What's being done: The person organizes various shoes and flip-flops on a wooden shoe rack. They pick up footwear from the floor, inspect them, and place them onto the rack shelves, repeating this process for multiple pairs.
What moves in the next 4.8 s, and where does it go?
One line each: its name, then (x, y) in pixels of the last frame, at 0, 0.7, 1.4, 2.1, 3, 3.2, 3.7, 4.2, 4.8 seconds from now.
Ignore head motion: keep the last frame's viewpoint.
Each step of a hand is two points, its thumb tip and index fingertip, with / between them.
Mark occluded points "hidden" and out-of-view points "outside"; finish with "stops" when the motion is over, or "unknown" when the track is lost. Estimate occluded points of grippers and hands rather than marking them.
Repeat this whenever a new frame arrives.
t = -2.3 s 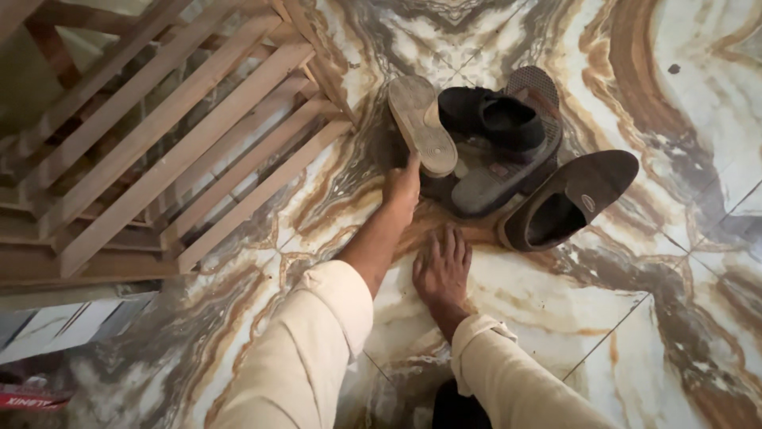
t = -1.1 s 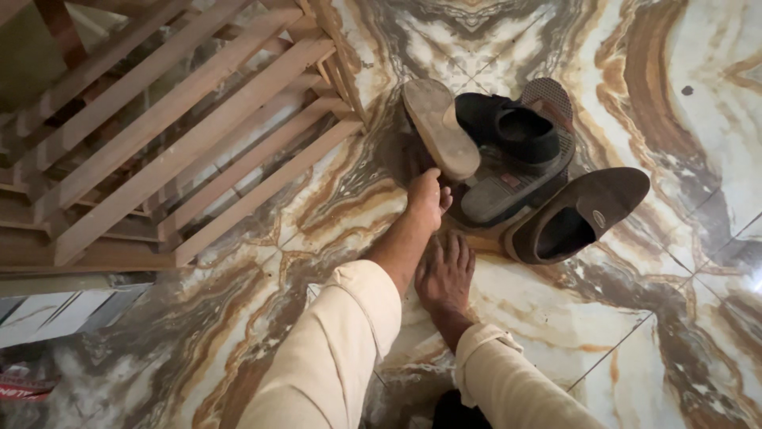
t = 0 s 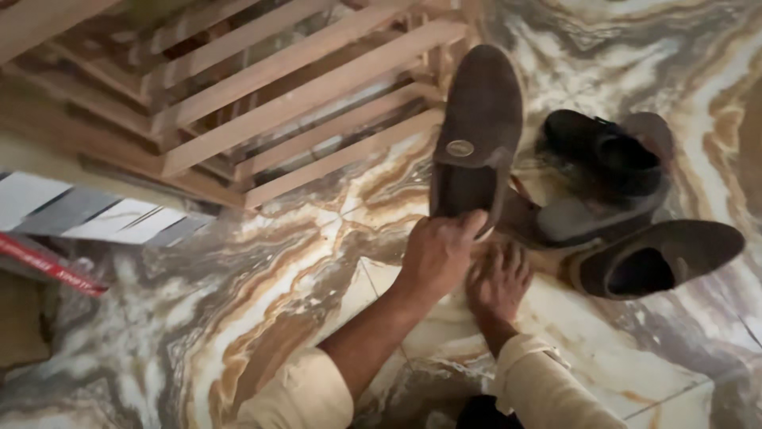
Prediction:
brown loafer: (476, 143) (410, 149) (419, 117) (408, 78) (412, 83) (412, 79) (412, 80) (414, 81) (416, 90)
left hand: (470, 238)/(478, 224) (422, 243)/(432, 218) (436, 221)/(441, 203) (436, 181)/(438, 157) (443, 184)/(449, 173) (445, 179)/(451, 168) (446, 180)/(451, 171) (447, 182)/(452, 170) (442, 187)/(450, 172)
right hand: (479, 262)/(496, 244) (477, 265)/(494, 242) (479, 264)/(495, 243) (480, 265)/(495, 244) (478, 266)/(495, 244) (478, 266)/(495, 244) (477, 267)/(494, 244) (469, 260)/(483, 233) (463, 261)/(481, 227)

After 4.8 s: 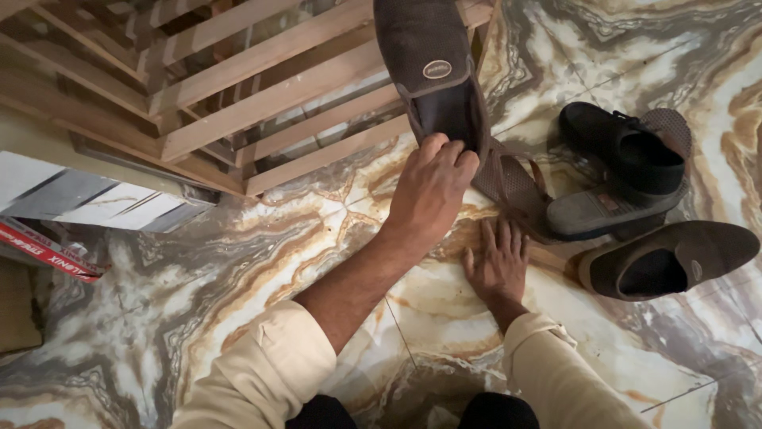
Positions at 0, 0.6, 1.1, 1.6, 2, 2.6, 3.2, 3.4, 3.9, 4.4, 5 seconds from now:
brown loafer: (433, 72) (458, 136) (426, 81) (431, 60) (432, 67) stops
brown loafer: (669, 259) (669, 259) (669, 259) (669, 259) (669, 259) (709, 266) (438, 151) (433, 160) (426, 164) (372, 117) (375, 84)
left hand: (454, 177)/(465, 161) (464, 250)/(468, 246) (437, 160)/(438, 148) (450, 131)/(449, 109) (598, 279)/(645, 243) (633, 297)/(630, 297) (439, 253)/(433, 247) (439, 257)/(429, 251) (434, 258)/(422, 247) (399, 200)/(389, 201) (397, 134)/(385, 132)

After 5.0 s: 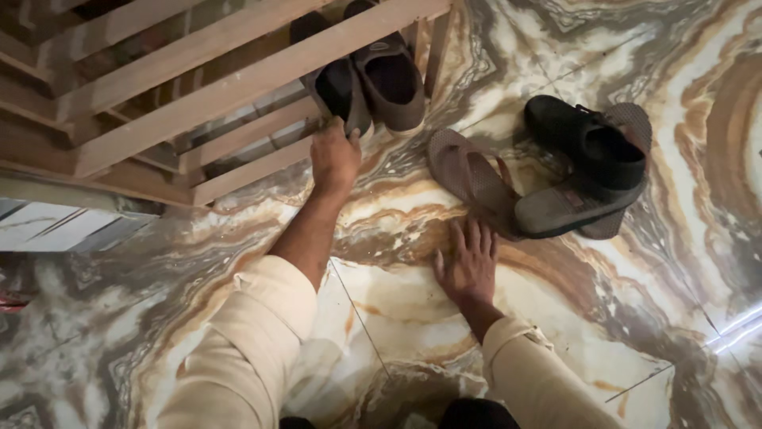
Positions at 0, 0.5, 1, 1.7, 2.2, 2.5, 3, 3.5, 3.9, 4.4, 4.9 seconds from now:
black lace-up shoe: (586, 139) (586, 139) (589, 131) (510, 147) (397, 172) (400, 169) (396, 160) (368, 47) outside (390, 25) (390, 25)
black lace-up shoe: (576, 206) (576, 206) (576, 206) (576, 206) (576, 206) (576, 206) (576, 206) (576, 206) (576, 206) (576, 206) (593, 200)
left hand: (358, 131)/(346, 129) (369, 132)/(342, 108) (640, 193)/(626, 138) (517, 247)/(509, 226) (411, 275)/(407, 264) (413, 272)/(409, 261) (414, 269)/(408, 254) (408, 157)/(382, 141) (402, 25)/outside (466, 103)/(440, 40) (561, 236)/(541, 192)

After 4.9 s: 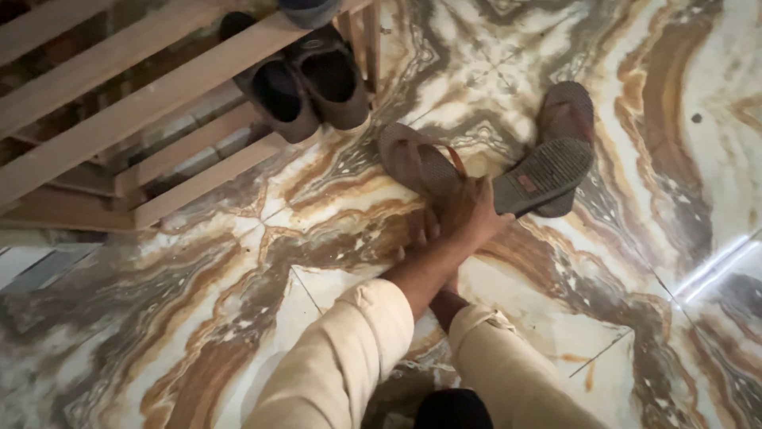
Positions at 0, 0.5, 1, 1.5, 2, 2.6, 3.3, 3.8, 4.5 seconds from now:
black lace-up shoe: (536, 179) (407, 185) (363, 220) (358, 216) (362, 221) (124, 58) outside outside (218, 45)
left hand: (511, 216)/(487, 176) (362, 233)/(383, 231) (337, 274)/(358, 276) (373, 286)/(363, 259) (375, 295)/(351, 287) (222, 171)/(195, 172) (209, 90)/(175, 88) (230, 29)/(189, 15) (430, 171)/(415, 174)
right hand: (398, 251)/(412, 221) (393, 257)/(410, 223) (390, 255)/(404, 221) (394, 252)/(408, 216) (389, 251)/(403, 216) (388, 250)/(399, 216) (387, 246)/(398, 212) (387, 247)/(399, 212) (391, 246)/(409, 207)

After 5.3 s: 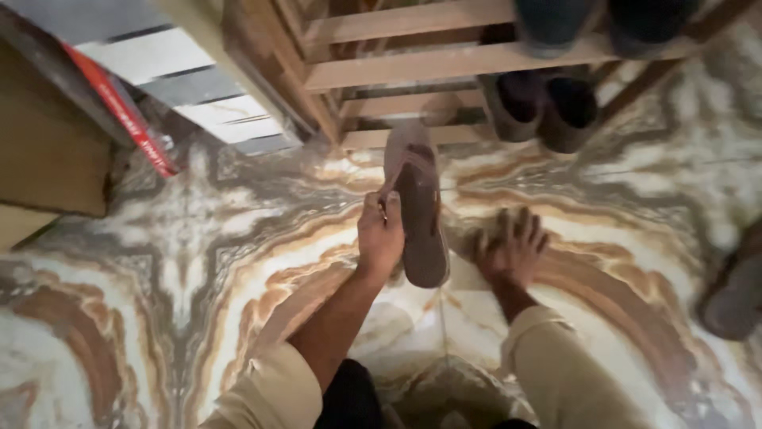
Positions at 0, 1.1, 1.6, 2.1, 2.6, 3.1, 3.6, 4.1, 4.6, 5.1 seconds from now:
brown flip-flop: (416, 203) (406, 183) (387, 120) stops
brown flip-flop: (736, 286) (736, 286) (736, 286) (736, 286) (736, 286) (736, 286) outside (593, 224) (435, 147) (439, 132)
left hand: (394, 190)/(389, 195) (387, 182)/(373, 166) (375, 84)/(364, 85) (382, 187)/(360, 167) (398, 237)/(371, 214) (405, 243)/(378, 215) (403, 247)/(376, 215) (402, 244)/(372, 215) stops
right hand: (486, 233)/(508, 207) (477, 229)/(501, 205) (479, 230)/(503, 204) (480, 230)/(504, 205) (482, 232)/(505, 205) (515, 232)/(538, 213) (714, 278)/outside (552, 277)/(568, 269) (420, 212)/(440, 187) (423, 197)/(443, 169)

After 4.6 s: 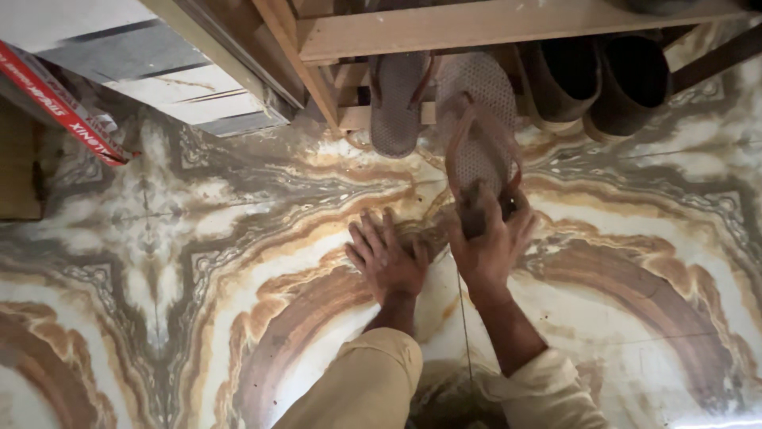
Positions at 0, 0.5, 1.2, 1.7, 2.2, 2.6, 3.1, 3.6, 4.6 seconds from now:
brown loafer: (626, 81) (626, 81) (626, 81) (626, 81) (626, 81) (646, 76) (742, 174) outside outside
brown loafer: (560, 76) (560, 76) (560, 76) (560, 76) (560, 76) (566, 80) (669, 170) (713, 226) (713, 226)
black lace-up shoe: (657, 5) (657, 5) (657, 5) (657, 5) (657, 5) (657, 5) (657, 5) (657, 5) outside
brown flip-flop: (479, 141) (481, 119) (480, 84) (469, 76) (471, 84) stops
right hand: (453, 216)/(481, 188) (455, 197)/(482, 164) (447, 125)/(476, 101) (440, 103)/(471, 83) (517, 117)/(557, 76) (562, 130)/(586, 109) (677, 271)/(672, 244) (740, 309)/(736, 294) (676, 93)/(750, 25)

